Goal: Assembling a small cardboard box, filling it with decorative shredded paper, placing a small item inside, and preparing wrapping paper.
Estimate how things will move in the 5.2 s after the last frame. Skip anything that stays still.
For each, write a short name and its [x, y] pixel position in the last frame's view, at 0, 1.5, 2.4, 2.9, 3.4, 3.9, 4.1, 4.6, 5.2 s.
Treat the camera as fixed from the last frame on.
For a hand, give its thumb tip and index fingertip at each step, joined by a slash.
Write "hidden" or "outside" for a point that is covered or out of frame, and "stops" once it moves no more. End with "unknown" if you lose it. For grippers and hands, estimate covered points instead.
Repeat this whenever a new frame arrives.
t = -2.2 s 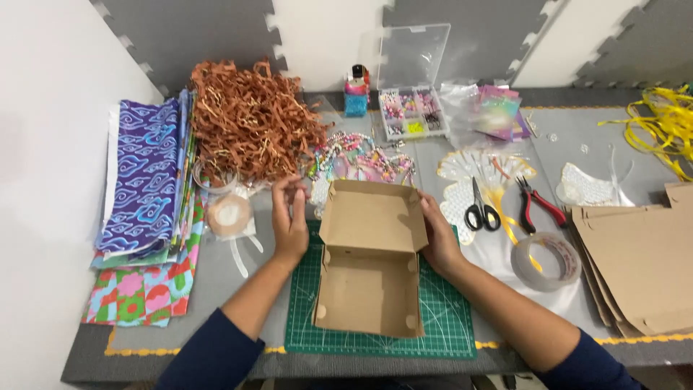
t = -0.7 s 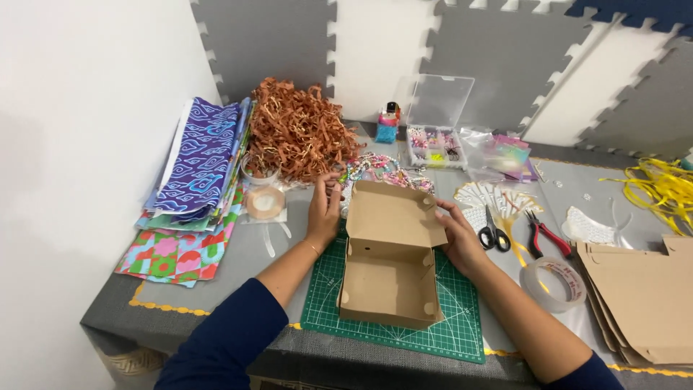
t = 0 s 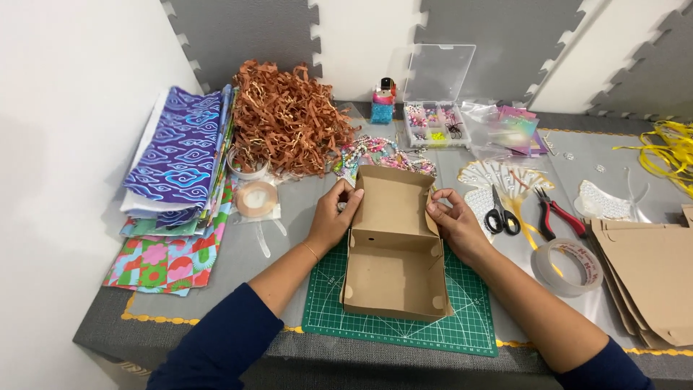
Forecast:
clump of brown shredded paper: hidden [319, 107] [356, 74] [500, 191] [429, 222] [380, 232] [384, 245] [372, 269] hidden
clump of brown and cream shredded paper: hidden hidden hidden hidden [312, 138] [305, 124] [314, 132] [351, 161] [389, 246]
left hand: [361, 191]/[354, 204] [332, 142]/[301, 86] [313, 133]/[316, 124] [313, 151]/[311, 134] [315, 146]/[310, 129] [295, 129]/[300, 92] [317, 116]/[331, 101] [383, 151]/[382, 145] [361, 219]/[393, 223]
right hand: [431, 207]/[434, 199] [320, 131]/[307, 109] [369, 79]/[369, 66] [534, 175]/[544, 166] [479, 201]/[474, 204] [401, 223]/[392, 226] [401, 237]/[388, 240] [368, 205]/[361, 205] [422, 260]/[443, 256]

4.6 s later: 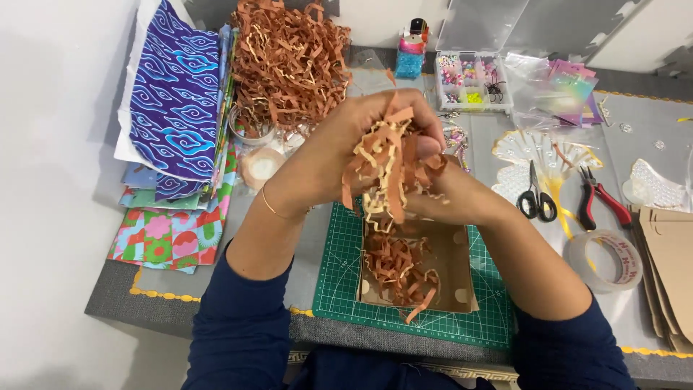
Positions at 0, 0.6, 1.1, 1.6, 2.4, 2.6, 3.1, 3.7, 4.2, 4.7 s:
clump of brown and cream shredded paper: [390, 163] [419, 245] [413, 258] [413, 258] [410, 252] [416, 260] [417, 264] [411, 264] [401, 263] [410, 255]
left hand: [434, 151]/[435, 146] [389, 211]/[426, 218] [403, 255]/[427, 207] [369, 197]/[389, 137] [369, 126]/[364, 148] [361, 127]/[355, 131] [373, 109]/[364, 107] [330, 77]/[314, 33] [377, 152]/[375, 108] [396, 310]/[361, 212]
right hand: [399, 197]/[389, 195] [458, 267]/[483, 263] [474, 232]/[461, 225] [397, 212]/[398, 183] [417, 214]/[412, 218] [424, 228]/[416, 240] [461, 245]/[435, 265] [423, 259]/[408, 258] [430, 265]/[398, 269] [476, 314]/[469, 225]

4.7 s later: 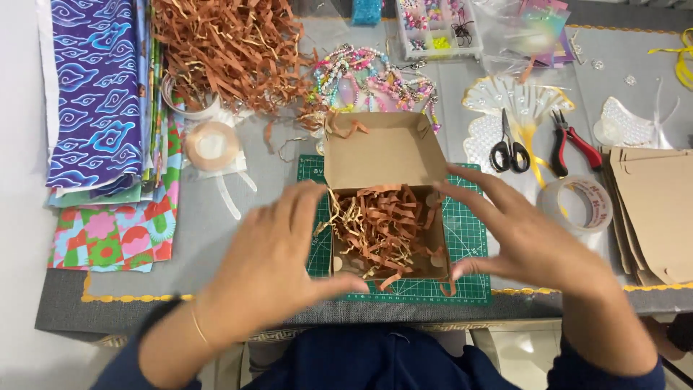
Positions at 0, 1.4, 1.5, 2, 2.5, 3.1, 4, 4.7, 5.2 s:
small brown cardboard box: [387, 195] [387, 194] [388, 193] [382, 197] [382, 197] [383, 197] [383, 220] [385, 211] [379, 201]
clump of brown and cream shredded paper: [379, 227] [400, 229] [399, 228] [382, 236] [380, 230] [380, 230] [393, 237] [389, 232] [381, 226]
left hand: [368, 288]/[321, 187] [392, 259]/[385, 225] [396, 275]/[386, 239] [343, 219]/[348, 209] [313, 212]/[298, 186] [313, 229]/[325, 213] [385, 258]/[373, 234] [388, 295]/[365, 241] [378, 284]/[358, 240]
right hand: [452, 278]/[440, 187] [448, 186]/[453, 171] [453, 186]/[455, 174] [419, 228]/[401, 225] [341, 133]/[330, 130] [393, 185]/[391, 191] [425, 258]/[415, 249] [416, 270]/[422, 260] [400, 289]/[420, 252]

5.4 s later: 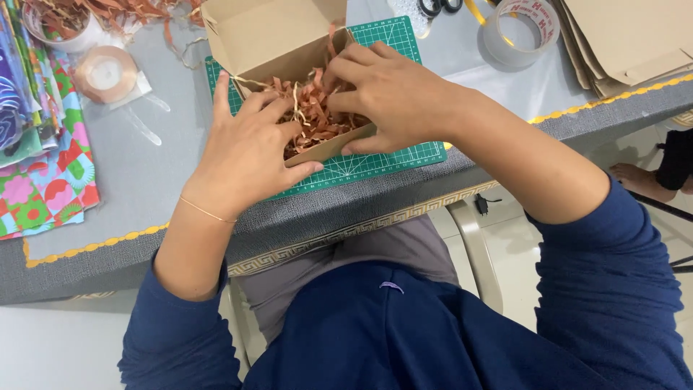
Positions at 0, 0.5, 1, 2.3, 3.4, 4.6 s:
small brown cardboard box: [292, 71] [297, 69] [292, 63] [291, 60] [291, 51] [287, 53]
clump of brown and cream shredded paper: [309, 108] [309, 115] [307, 109] [296, 110] [298, 90] [298, 90]
left hand: [320, 169]/[296, 138] [312, 168]/[280, 136] [313, 167]/[303, 134] [208, 56]/[211, 57] [276, 131]/[272, 118] [295, 169]/[289, 136]
right hand: [347, 156]/[342, 112] [347, 163]/[353, 125] [340, 92]/[323, 104] [293, 99]/[288, 110] [288, 45]/[276, 53] outside

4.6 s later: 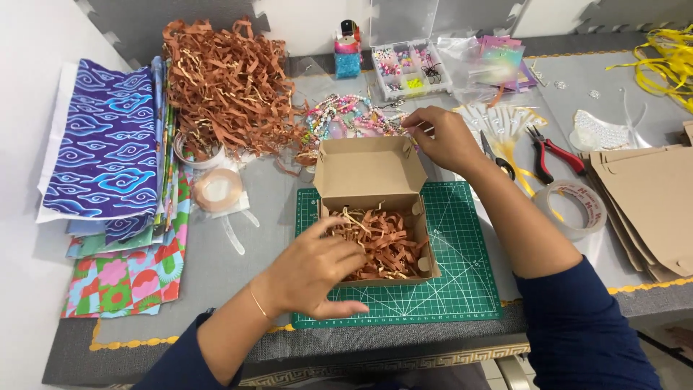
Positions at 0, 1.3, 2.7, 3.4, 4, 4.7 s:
small brown cardboard box: [375, 209] [398, 235] [411, 272] [389, 224] stops
keychain on pastel card in plastic sleeve: [357, 128] [357, 128] [367, 144] [384, 119] [352, 119] [389, 178]
left hand: [369, 313]/[359, 271] [403, 322]/[371, 323] [409, 363]/[385, 363] [386, 259]/[371, 222] [333, 135]/[337, 123] [354, 147]/[362, 145]
right hand: [413, 131]/[405, 126] [427, 107]/[413, 132] [394, 161]/[382, 156] [420, 113]/[416, 105] [409, 151]/[395, 151] [415, 136]/[413, 118]

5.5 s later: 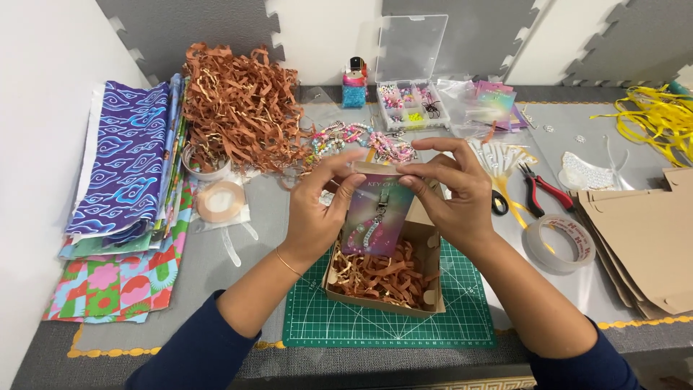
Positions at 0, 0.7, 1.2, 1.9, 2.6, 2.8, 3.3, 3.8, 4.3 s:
keychain on pastel card in plastic sleeve: [378, 211] [385, 204] [409, 216] [389, 262] [387, 272] [387, 273] [371, 273] [358, 279] [370, 273]
left hand: [361, 174]/[362, 150] [352, 168]/[355, 176] [365, 196]/[366, 205] [351, 233]/[346, 235] [339, 243]/[342, 245] [341, 240]/[343, 239] [340, 251]/[325, 254] [323, 260]/[312, 264] [349, 278]/[328, 273]
right hand: [405, 173]/[401, 165] [409, 177]/[409, 174] [413, 171]/[405, 171] [376, 220]/[376, 230] [371, 232]/[368, 234] [367, 236]/[362, 232] [409, 287]/[396, 261] [390, 281]/[392, 273] [382, 293]/[402, 296]

